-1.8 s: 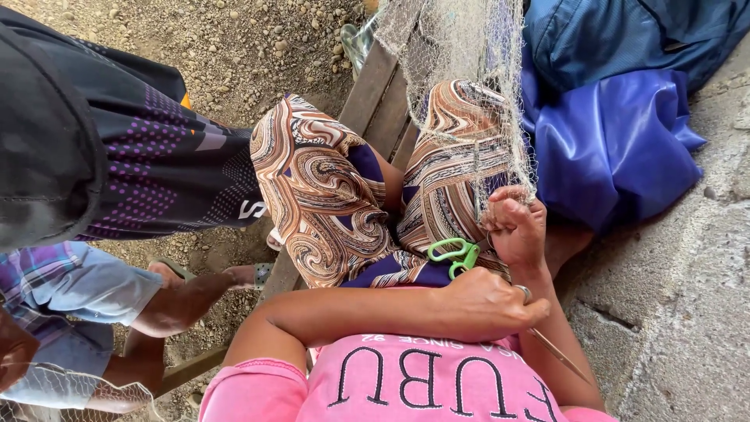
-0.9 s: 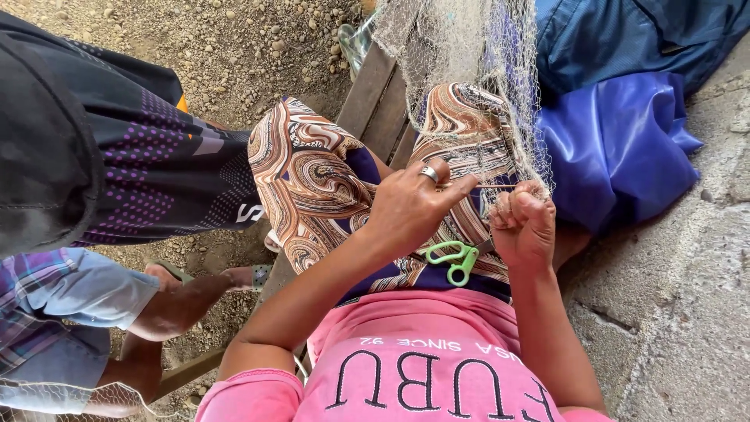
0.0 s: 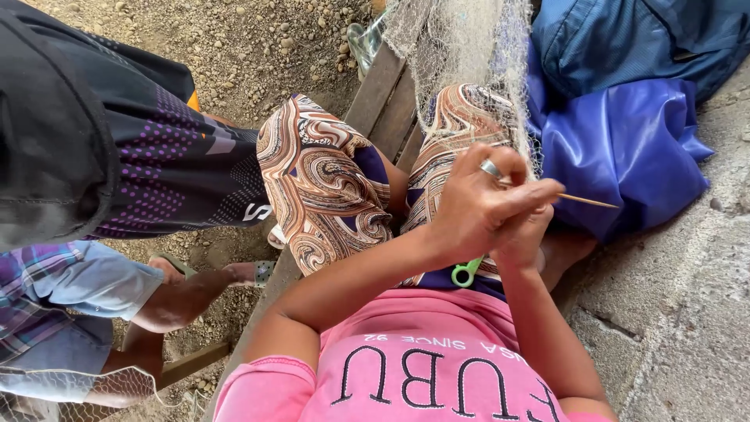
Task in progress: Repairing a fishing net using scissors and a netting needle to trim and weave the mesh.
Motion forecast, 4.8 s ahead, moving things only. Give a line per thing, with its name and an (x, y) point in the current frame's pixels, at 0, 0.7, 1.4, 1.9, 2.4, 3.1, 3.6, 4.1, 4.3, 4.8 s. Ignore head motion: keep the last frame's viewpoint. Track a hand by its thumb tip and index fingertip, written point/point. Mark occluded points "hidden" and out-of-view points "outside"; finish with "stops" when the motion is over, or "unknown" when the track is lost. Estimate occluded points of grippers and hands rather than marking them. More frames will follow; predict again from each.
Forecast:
wooden netting needle: (545, 192) (459, 139) (458, 143) (451, 148) (455, 156) (453, 156) (491, 210) (395, 217) (424, 195) (434, 283)
white fishing net: (473, 73) (478, 71) (480, 72) (479, 70) (478, 72) (479, 72) (478, 71) (470, 73) (469, 72) (458, 76)
left hand: (527, 188)/(548, 189) (483, 140)/(488, 160) (486, 146)/(487, 166) (475, 151)/(474, 165) (480, 168)/(489, 170) (476, 163)/(483, 166) (492, 211)/(515, 201) (392, 225)/(415, 219) (397, 226)/(406, 189) (447, 281)/(473, 271)
right hand: (499, 188)/(506, 196) (525, 184)/(534, 194) (520, 183)/(521, 182) (524, 184)/(530, 192) (529, 185)/(528, 186) (528, 186)/(525, 184) (519, 191)/(515, 187) (492, 194)/(494, 189) (485, 196)/(488, 188) (459, 213)/(463, 210)

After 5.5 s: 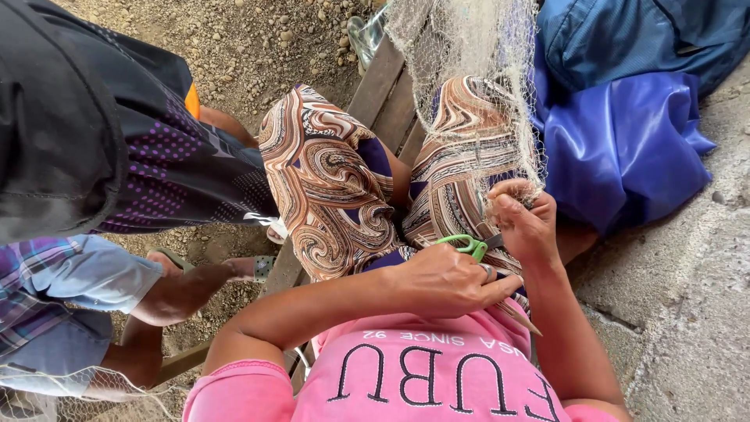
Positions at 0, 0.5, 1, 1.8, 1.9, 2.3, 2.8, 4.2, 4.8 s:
wooden netting needle: (486, 293) (501, 292) (455, 147) (453, 141) (456, 144) (478, 169) (426, 236) (492, 251) (462, 192)
white fishing net: (476, 73) (480, 77) (483, 70) (484, 70) (483, 70) (480, 74) (479, 72) (494, 71) (499, 72)
left hand: (483, 281)/(518, 273) (510, 283)/(528, 260) (478, 151)/(489, 165) (475, 149)/(486, 163) (477, 153)/(490, 166) (503, 192)/(519, 195) (429, 247)/(449, 247) (497, 258)/(530, 234) (493, 192)/(516, 174)
right hand: (497, 198)/(493, 194) (506, 206)/(501, 205) (523, 193)/(509, 201) (524, 193)/(510, 198) (523, 193)/(511, 199) (518, 198)/(508, 202) (514, 171)/(500, 180) (534, 182)/(533, 175) (559, 179)/(546, 175)

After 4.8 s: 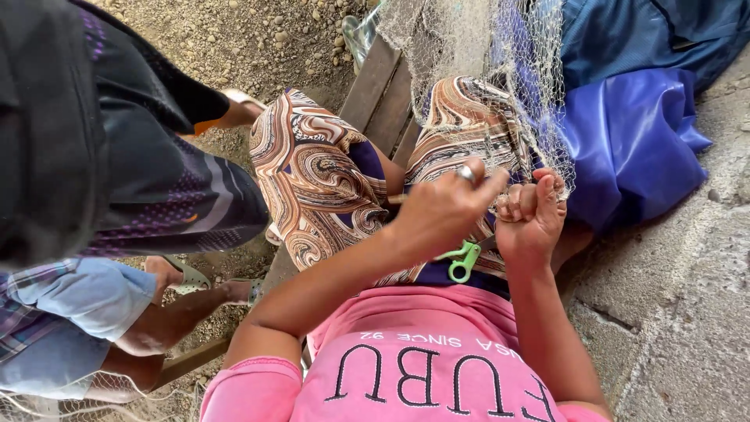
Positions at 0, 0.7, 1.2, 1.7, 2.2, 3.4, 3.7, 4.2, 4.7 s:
wooden netting needle: (451, 196) (471, 159) (516, 284) (449, 198) (457, 188) (317, 70) (183, 78) (172, 108) (152, 59)
white fishing net: (487, 73) (479, 70) (475, 70) (473, 72) (472, 71) (467, 82) stops
left hand: (482, 196)/(505, 177) (489, 169)/(510, 172) (510, 288)/(537, 282) (471, 197)/(482, 154) (481, 189)/(500, 149) (316, 98)/(360, 75) (223, 107)/(297, 91) unknown
right hand: (550, 180)/(537, 176) (537, 184)/(524, 186) (513, 178)/(502, 175) (505, 184)/(502, 178) (502, 183)/(500, 176) (474, 196)/(477, 196) (475, 197)/(488, 211) (478, 197)/(482, 196) (487, 203)/(486, 202)

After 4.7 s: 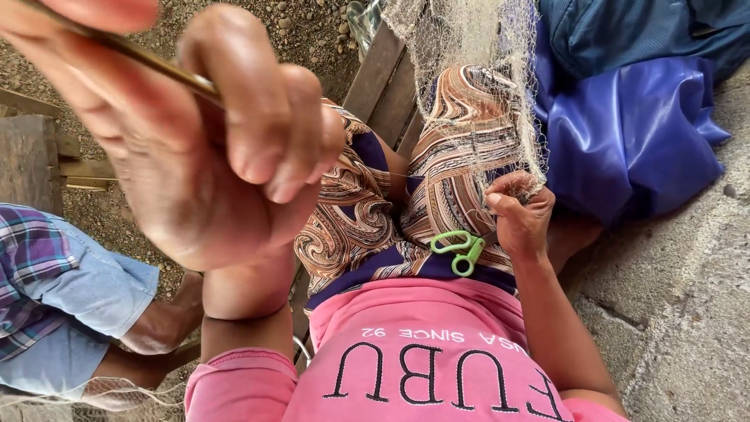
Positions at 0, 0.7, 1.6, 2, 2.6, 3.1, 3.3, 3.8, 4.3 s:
wooden netting needle: (129, 49) (415, 92) (487, 135) (516, 192) (470, 217) (532, 273) (551, 275) (566, 296) (573, 294)
white fishing net: (476, 70) (513, 69) (497, 67) (486, 66) (492, 63) (492, 66) (490, 67) (489, 73) (486, 75)
left hand: (119, 62)/(205, 70) (435, 79)/(473, 53) (503, 163)/(513, 176) (537, 233)/(536, 240) (461, 226)/(470, 197) (525, 261)/(527, 264) (541, 257)/(545, 267) (546, 267)/(565, 257) (564, 265)/(577, 246)
right hand: (495, 198)/(494, 197) (551, 174)/(540, 172) (536, 181)/(523, 179) (529, 174)/(525, 175) (539, 166)/(524, 162) (537, 168)/(521, 167) (535, 176)/(520, 173) (512, 196)/(515, 185) (515, 200)/(516, 200)

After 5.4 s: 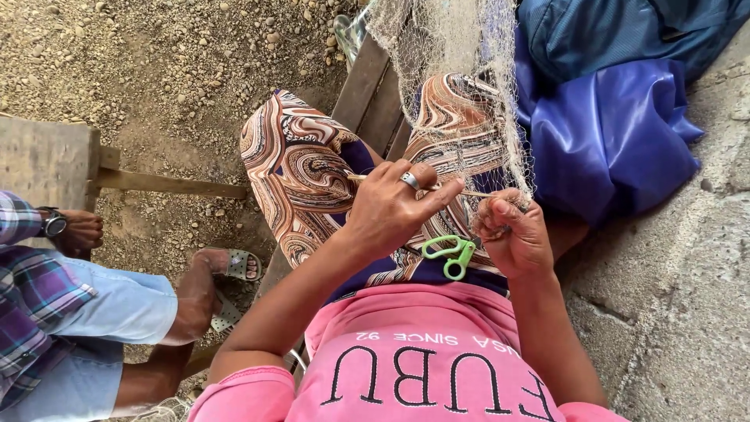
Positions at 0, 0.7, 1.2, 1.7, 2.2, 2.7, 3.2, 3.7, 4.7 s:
wooden netting needle: (428, 188) (473, 184) (478, 180) (381, 222) (422, 256) (442, 266) (453, 266) (497, 274) (438, 182)
white fishing net: (461, 75) (456, 77) (456, 73) (451, 70) (449, 82) (455, 82) (469, 82) stops
left hand: (433, 184)/(457, 181) (476, 200)/(496, 192) (499, 212)/(492, 210) (403, 227)/(417, 225) (431, 255)/(449, 239) (455, 268)/(478, 258) (466, 268)/(496, 252) (505, 270)/(525, 252) (454, 187)/(478, 179)
right hand: (495, 205)/(494, 204) (485, 192)/(486, 203) (486, 187)/(499, 200) (472, 178)/(476, 177) (462, 212)/(467, 207) (482, 204)/(481, 203) (504, 200)/(504, 198) (510, 200)/(514, 193) (515, 195)/(508, 200)

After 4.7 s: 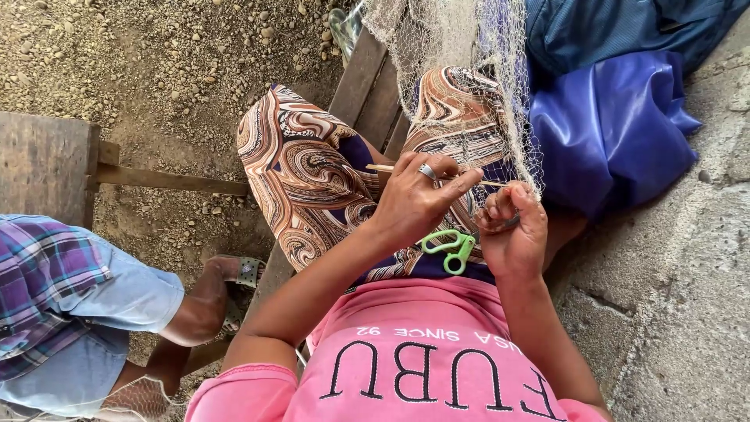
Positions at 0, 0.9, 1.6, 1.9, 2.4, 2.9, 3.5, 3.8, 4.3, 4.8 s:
wooden netting needle: (437, 176) (461, 257) (450, 260) (458, 275) (467, 276) (517, 296) (449, 205) (450, 205) (454, 205) (490, 168)
left hand: (453, 181)/(477, 173) (475, 251)/(494, 265) (470, 277)/(489, 267) (478, 291)/(496, 285) (483, 285)/(518, 286) (534, 309)/(552, 305) (465, 203)/(477, 195) (474, 203)/(489, 195) (479, 207)/(495, 199) (496, 148)/(492, 146)
right hand: (514, 188)/(507, 194) (498, 178)/(493, 179) (496, 202)/(488, 189) (489, 204)/(490, 197) (513, 189)/(508, 188) (508, 205)/(515, 191) (537, 193)/(523, 192) (533, 192)/(519, 191) (528, 196)/(515, 194) (509, 198)/(505, 193)

